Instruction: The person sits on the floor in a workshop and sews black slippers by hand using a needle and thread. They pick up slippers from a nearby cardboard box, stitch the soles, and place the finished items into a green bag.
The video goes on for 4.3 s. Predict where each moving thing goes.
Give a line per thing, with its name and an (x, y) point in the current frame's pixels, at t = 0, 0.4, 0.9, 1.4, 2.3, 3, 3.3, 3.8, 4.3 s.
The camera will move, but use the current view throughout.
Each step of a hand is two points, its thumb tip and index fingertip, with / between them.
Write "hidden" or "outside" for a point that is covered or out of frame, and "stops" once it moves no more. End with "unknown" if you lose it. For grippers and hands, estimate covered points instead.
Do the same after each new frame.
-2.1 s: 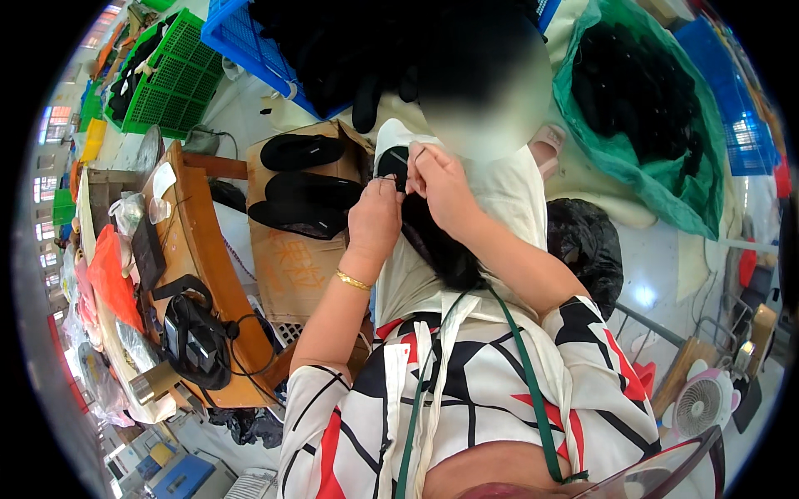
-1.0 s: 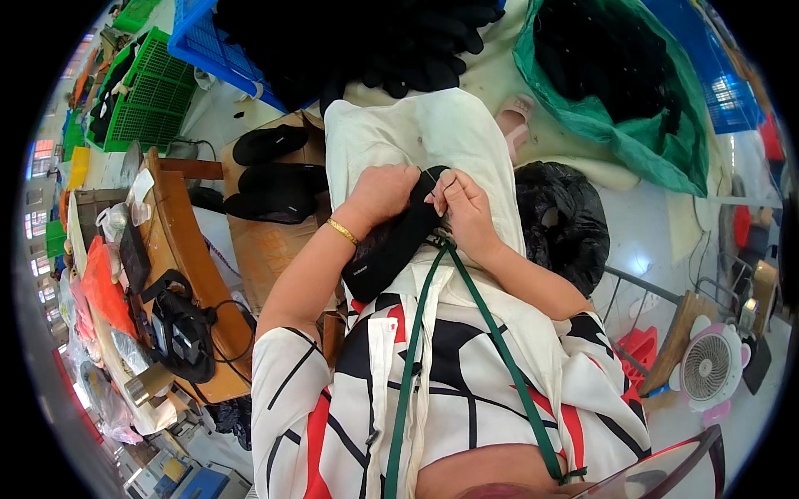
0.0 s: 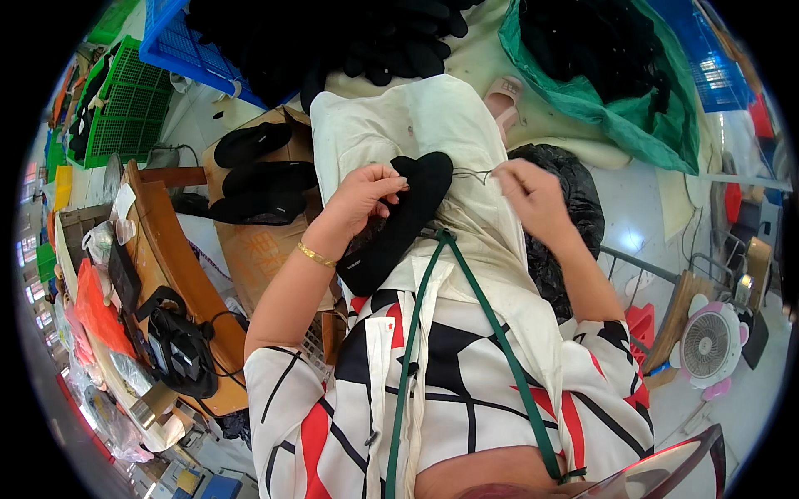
needle with black thread: (487, 173) (413, 170) (398, 178) (582, 168) (512, 171) (460, 157) (410, 173) (402, 177) (541, 120)
left hand: (404, 180)/(402, 186) (401, 183)/(398, 190) (400, 182)/(398, 187) (392, 184)/(389, 192) (411, 180)/(396, 164) (410, 178)/(411, 188) (404, 184)/(404, 191) stops
right hand: (499, 178)/(496, 173) (434, 174)/(434, 169) (405, 174)/(407, 174) (605, 156)/(601, 160) (647, 167)/(649, 165) (429, 190)/(427, 179) (424, 171)/(424, 167) (410, 169)/(409, 167) (598, 101)/(595, 108)

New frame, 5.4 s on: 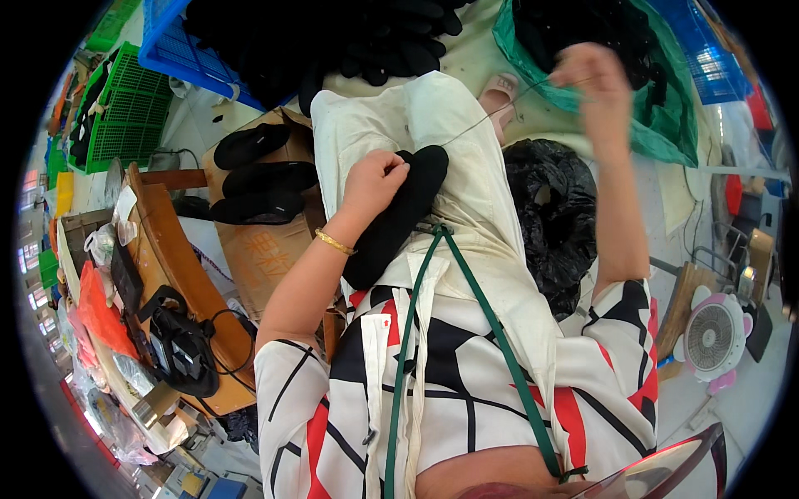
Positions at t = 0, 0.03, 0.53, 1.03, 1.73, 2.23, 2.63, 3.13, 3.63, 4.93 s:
black slipper: (398, 218) (399, 218) (396, 221) (401, 219) (396, 223) (395, 223) (394, 223) (401, 218) (402, 180) hidden
needle with black thread: (518, 96) (500, 107) (459, 129) (459, 129) (459, 129) (459, 129) (451, 127) (465, 125) (473, 124) (488, 123)
thread snips on green strap: (432, 227) (432, 227) (432, 227) (460, 215) (424, 170) (424, 170) (423, 190) (456, 213) stops
left hand: (404, 168)/(400, 168) (403, 167)/(400, 167) (400, 165)/(402, 168) (401, 164)/(402, 167) (403, 166)/(403, 169) (402, 165)/(403, 168) (399, 161)/(399, 161) (410, 204)/(403, 202) (401, 200)/(400, 197) (403, 176)/(398, 171)
right hand: (576, 68)/(572, 60) (543, 86)/(538, 75) (435, 193)/(449, 180) (463, 219)/(459, 204) (426, 175)/(438, 168) (426, 175)/(438, 168) (428, 192)/(432, 173) (471, 168)/(470, 160) (447, 157)/(444, 163) (492, 130)/(491, 144)

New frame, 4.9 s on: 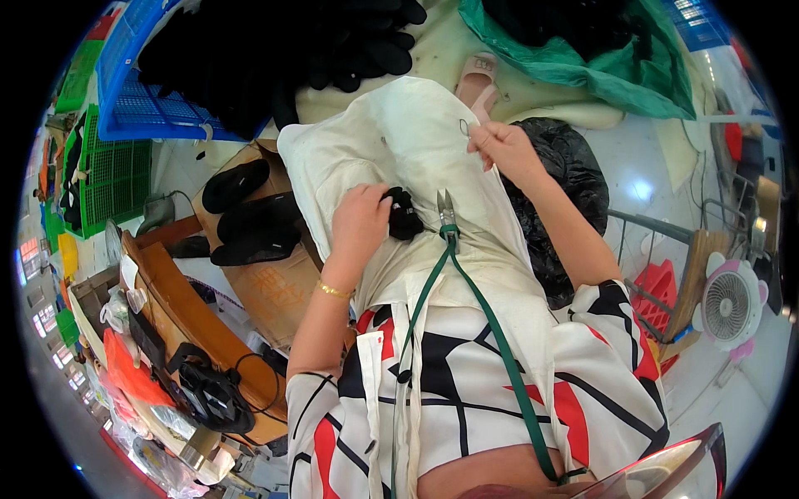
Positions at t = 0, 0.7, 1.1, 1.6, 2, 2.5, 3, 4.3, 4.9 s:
needle with black thread: (466, 128) (447, 131) (443, 140) (429, 157) (424, 158) (421, 162) (418, 187) (412, 202) (440, 168)
small black fabric bow: (396, 200) (387, 189) (387, 198) (394, 220) (386, 234) (394, 243) (375, 238) (389, 265) (399, 255)
left hand: (389, 199)/(383, 193) (371, 186)/(367, 192) (379, 200)/(374, 201) (382, 225)/(386, 216) (390, 246)/(393, 237) (395, 253)/(401, 245) (375, 246)/(373, 236) (389, 271)/(383, 261) (406, 268)/(399, 258)
right hand: (472, 133)/(474, 147) (405, 190)/(413, 180) (401, 190)/(401, 196) (405, 229)/(412, 224) (400, 245)/(405, 234) (409, 253)/(407, 244) (416, 230)/(406, 225) (409, 255)/(406, 257) (407, 261)/(395, 244)

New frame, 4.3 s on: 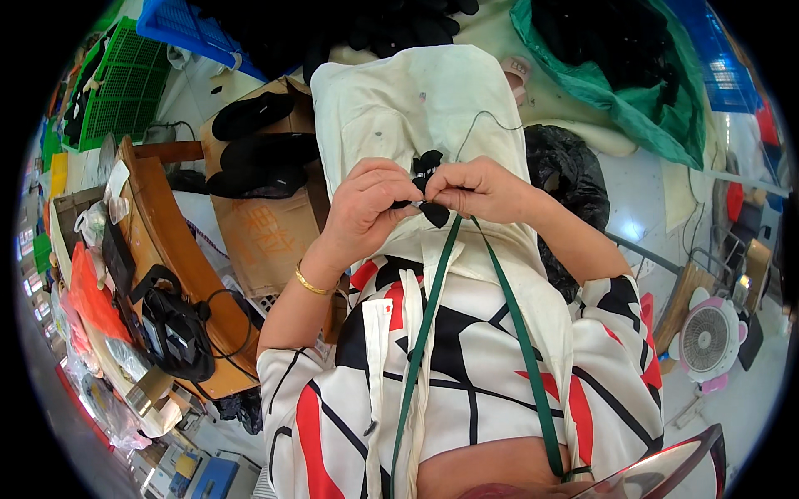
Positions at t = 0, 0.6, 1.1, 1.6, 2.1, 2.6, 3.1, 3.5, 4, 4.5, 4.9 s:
black slipper: (252, 115) (252, 115) (252, 115) (252, 115) (252, 115) (246, 119) (259, 108) (336, 120) (356, 152) (363, 177) (365, 170)
needle with black thread: (464, 140) (483, 123) (493, 132) (544, 134) (486, 147) hidden hidden hidden hidden hidden (489, 145)
small black fabric bow: (417, 205) (424, 201) (408, 197) (392, 160) (416, 181) (412, 161) (421, 154) (450, 133) (454, 127) (434, 125) (418, 142)
left hand: (415, 211)/(415, 195) (427, 217)/(423, 204) (414, 208)/(415, 192) (385, 167)/(384, 161) (417, 190)/(412, 183) (286, 99)/(267, 97) (272, 101)/(266, 103) (323, 199)/(318, 198) (375, 169)/(348, 161) (374, 197)/(366, 169) (360, 169)/(362, 163)
right hand: (439, 199)/(434, 201) (432, 207)/(422, 190) (432, 226)/(437, 223) (652, 128)/(654, 142) (459, 178)/(454, 161) (431, 165)/(432, 159) (437, 160)/(438, 159) (468, 139)/(460, 139) (473, 132)/(464, 135) (453, 130)/(445, 132) (425, 138)/(416, 140)

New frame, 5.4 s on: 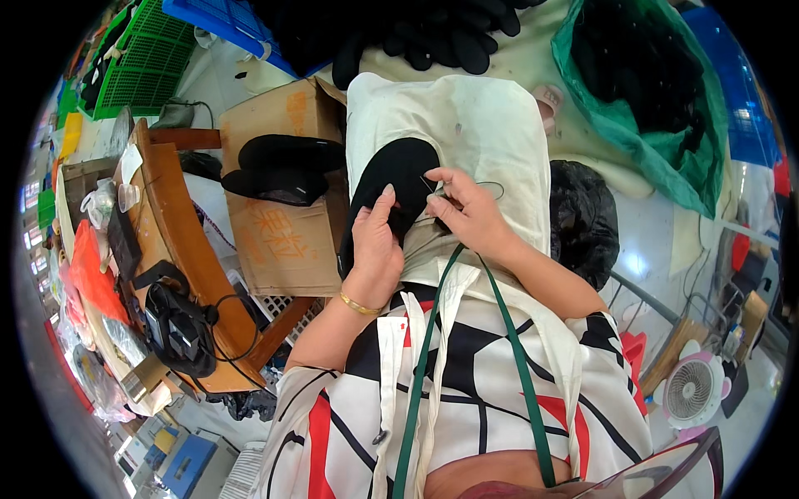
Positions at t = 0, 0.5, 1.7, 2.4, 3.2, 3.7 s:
black slipper: (387, 200) (386, 202) (388, 204) (382, 210) (409, 182) (432, 178)
needle with black thread: (437, 187) (408, 192) (413, 196) (477, 192) hidden hidden
left hand: (389, 188)/(387, 193) (393, 191)/(386, 192) (394, 194)/(391, 196) (398, 206)/(402, 200) (428, 203)/(421, 200) (437, 212)/(426, 195)
right hand: (432, 201)/(429, 193) (425, 202)/(421, 196) (425, 204)/(421, 198) (408, 196)/(411, 186) (480, 147)/(476, 157) (663, 189)/(661, 190)

